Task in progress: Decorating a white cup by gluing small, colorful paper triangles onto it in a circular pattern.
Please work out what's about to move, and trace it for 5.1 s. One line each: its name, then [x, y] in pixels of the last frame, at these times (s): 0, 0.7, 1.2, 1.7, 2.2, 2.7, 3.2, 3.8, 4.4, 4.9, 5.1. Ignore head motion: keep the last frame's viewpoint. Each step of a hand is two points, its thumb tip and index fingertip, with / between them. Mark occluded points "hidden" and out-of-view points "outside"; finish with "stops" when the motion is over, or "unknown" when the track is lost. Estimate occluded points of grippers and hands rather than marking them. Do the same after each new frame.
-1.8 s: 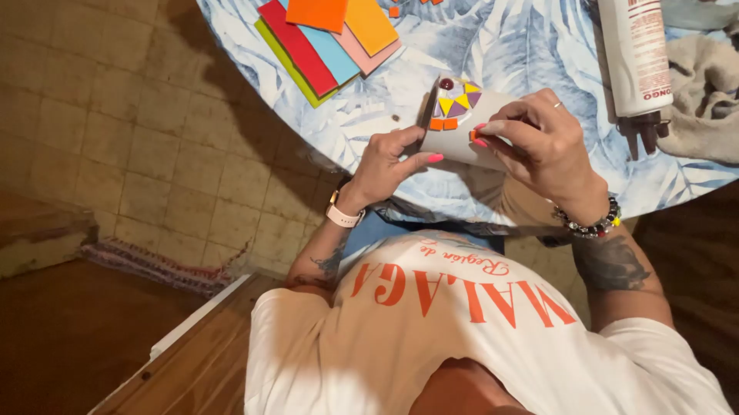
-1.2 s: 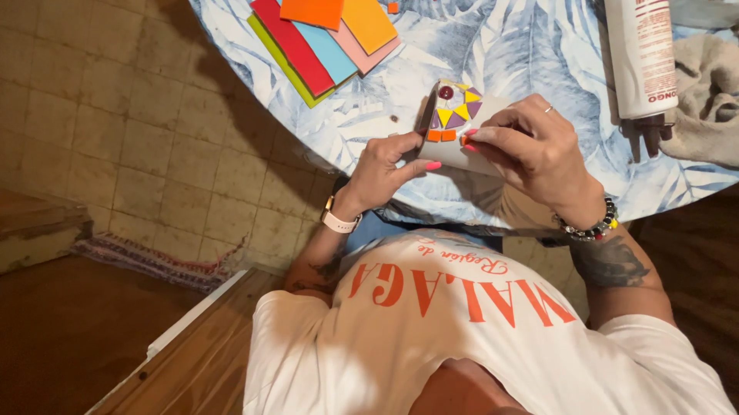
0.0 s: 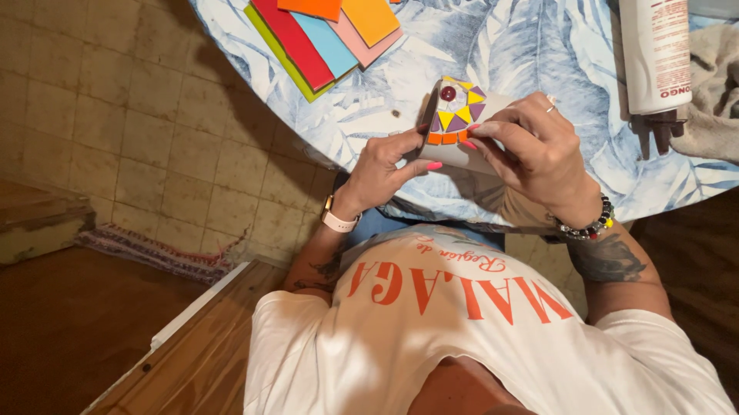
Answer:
right hand: [475, 132]/[479, 133] [477, 130]/[480, 130] [475, 129]/[480, 131] [474, 131]/[479, 133] [473, 130]/[478, 132] [474, 129]/[477, 133] [473, 131]/[477, 133] [473, 131]/[478, 133] [484, 154]/[489, 149] [476, 153]/[476, 150] [478, 151]/[477, 150]

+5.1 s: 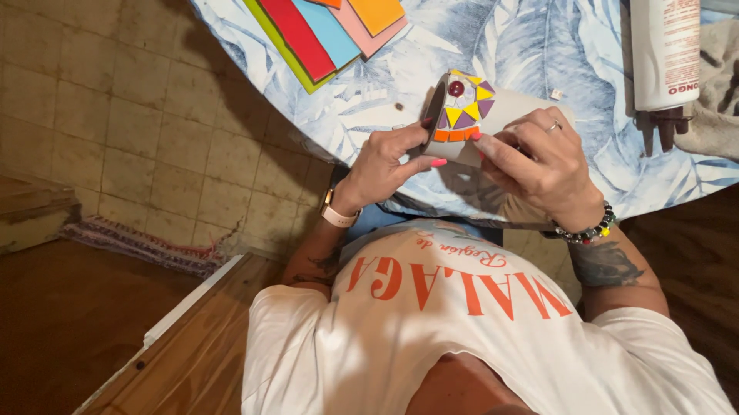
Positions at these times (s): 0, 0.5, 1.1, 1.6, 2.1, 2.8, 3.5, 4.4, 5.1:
white cup with mosaic decoration: [493, 124] [500, 126] [495, 136] [487, 142] [479, 145] [473, 147] stops
white Congo glue bottle: [665, 53] [665, 53] [665, 53] [704, 48] [651, 132] [629, 147] [630, 149] [633, 143] [660, 89]
small orange square tile: [471, 133] [473, 129] [463, 130] [461, 137] stops
left hand: [444, 159]/[437, 151] [443, 160]/[433, 146] [437, 151]/[444, 126] [431, 155]/[438, 135] [427, 157]/[433, 133] [424, 153]/[425, 139] [426, 153]/[424, 140] [424, 158]/[431, 134] [428, 159]/[433, 137]
right hand: [487, 145]/[485, 144] [520, 158]/[582, 74] [547, 168]/[592, 105] [673, 37]/[725, 9] [579, 175]/[635, 98] [582, 193]/[634, 115] [617, 188]/[651, 106] [655, 181]/[666, 79] [627, 125]/outside

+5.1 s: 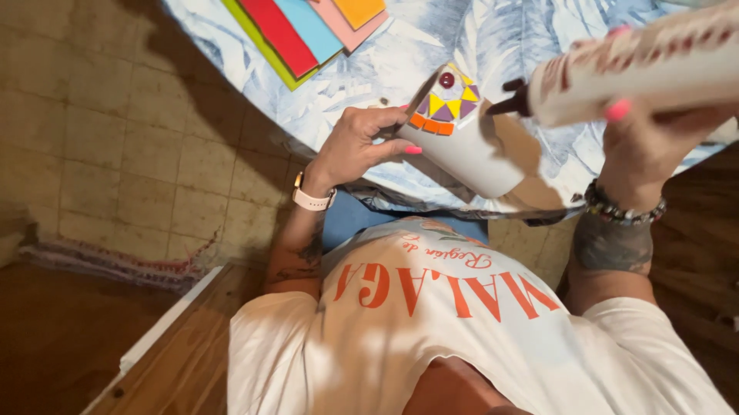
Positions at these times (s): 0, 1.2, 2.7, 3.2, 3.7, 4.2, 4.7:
white cup with mosaic decoration: [463, 134] [468, 129] [470, 122] [465, 130] [481, 133] [475, 129] [468, 125]
white Congo glue bottle: [641, 69] [636, 42] stops
small orange square tile: [446, 129] [446, 128] [451, 115] [453, 123] stops
small orange square tile: hidden [513, 112] [483, 130] [484, 139] [488, 139] [491, 137] [473, 125]
left hand: [419, 150]/[422, 127] [418, 146]/[424, 122] [415, 135]/[415, 113] [412, 140]/[415, 117] [422, 148]/[423, 120] [427, 146]/[433, 120] [428, 141]/[428, 126]
right hand: [617, 103]/outside [514, 122]/[528, 128] unknown

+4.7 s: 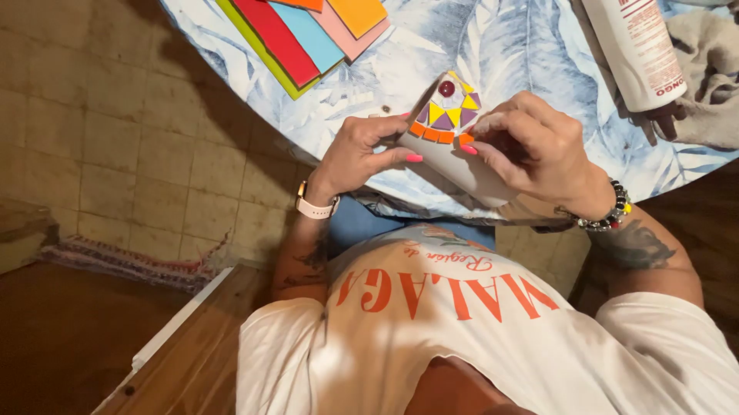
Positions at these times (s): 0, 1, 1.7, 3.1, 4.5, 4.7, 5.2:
right hand: [471, 144]/[479, 130] [467, 139]/[470, 131] [465, 138]/[470, 132] [465, 143]/[465, 134] [477, 146]/[467, 145] [476, 150]/[476, 139] [469, 148]/[478, 139]

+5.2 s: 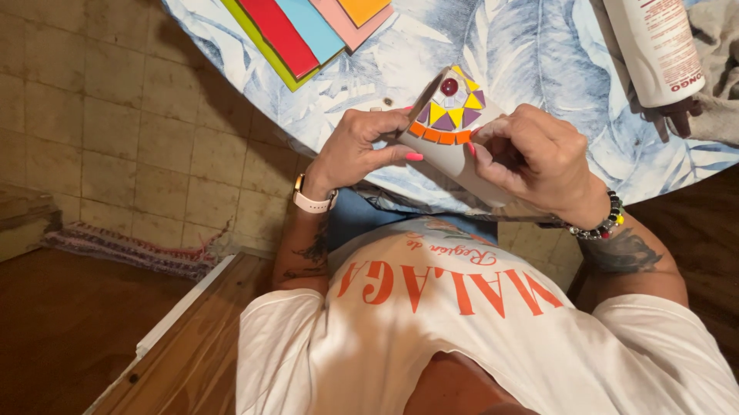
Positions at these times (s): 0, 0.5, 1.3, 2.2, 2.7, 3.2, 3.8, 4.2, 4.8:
left hand: [421, 156]/[421, 142] [421, 157]/[420, 143] [420, 154]/[421, 134] [423, 157]/[422, 93] [442, 169]/[419, 91] [442, 172]/[417, 93] stops
right hand: [474, 147]/[485, 138] [473, 144]/[484, 138] [516, 131]/[525, 123] [535, 70]/[538, 76] outside unknown

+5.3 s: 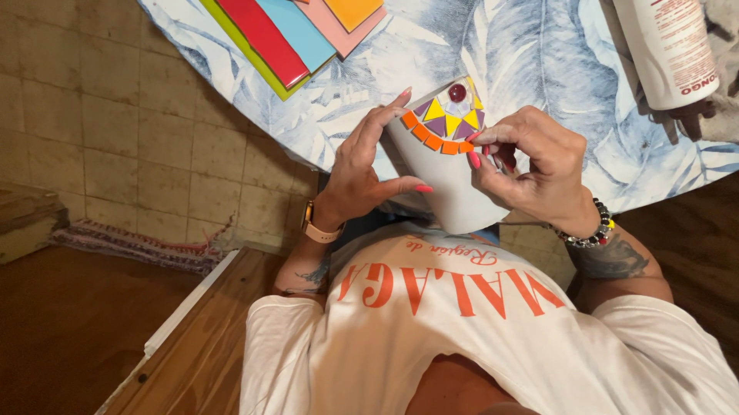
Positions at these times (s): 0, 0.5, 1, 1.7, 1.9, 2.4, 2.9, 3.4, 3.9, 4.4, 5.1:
white cup with mosaic decoration: [451, 156] [452, 159] [466, 176] [466, 172] [468, 171] [468, 170] [466, 170] [465, 170] [467, 180] [467, 189] [483, 179]
small orange square tile: [433, 142] [437, 142] [447, 165] [445, 159] [447, 158] [447, 158] [445, 158] [445, 157] [449, 166] [448, 176] [475, 156]
small orange square tile: [450, 148] [453, 149] [463, 173] [461, 169] [463, 167] [462, 167] [461, 167] [462, 166] [464, 175] [463, 185] [488, 166]
small orange square tile: [466, 146] [470, 148] [481, 174] [476, 169] [478, 167] [477, 166] [477, 166] [476, 166] [482, 178] [481, 188] [505, 170]
left hand: [435, 189]/[409, 111] [445, 219]/[415, 108] [463, 220]/[434, 126] [460, 206]/[436, 119] [461, 207]/[436, 118] [462, 207]/[438, 118] [460, 207]/[437, 118] [460, 206]/[436, 118] [460, 217]/[439, 125] [460, 225]/[441, 136] [480, 206]/[424, 97]
right hand: [475, 148]/[480, 138] [490, 182]/[513, 173] [491, 202]/[511, 203] [487, 174]/[496, 168] [492, 170]/[496, 164] [490, 167]/[494, 161] [489, 165]/[494, 160] [488, 166]/[493, 161] [481, 196]/[501, 205] [496, 191]/[509, 187] [545, 196]/[549, 201]

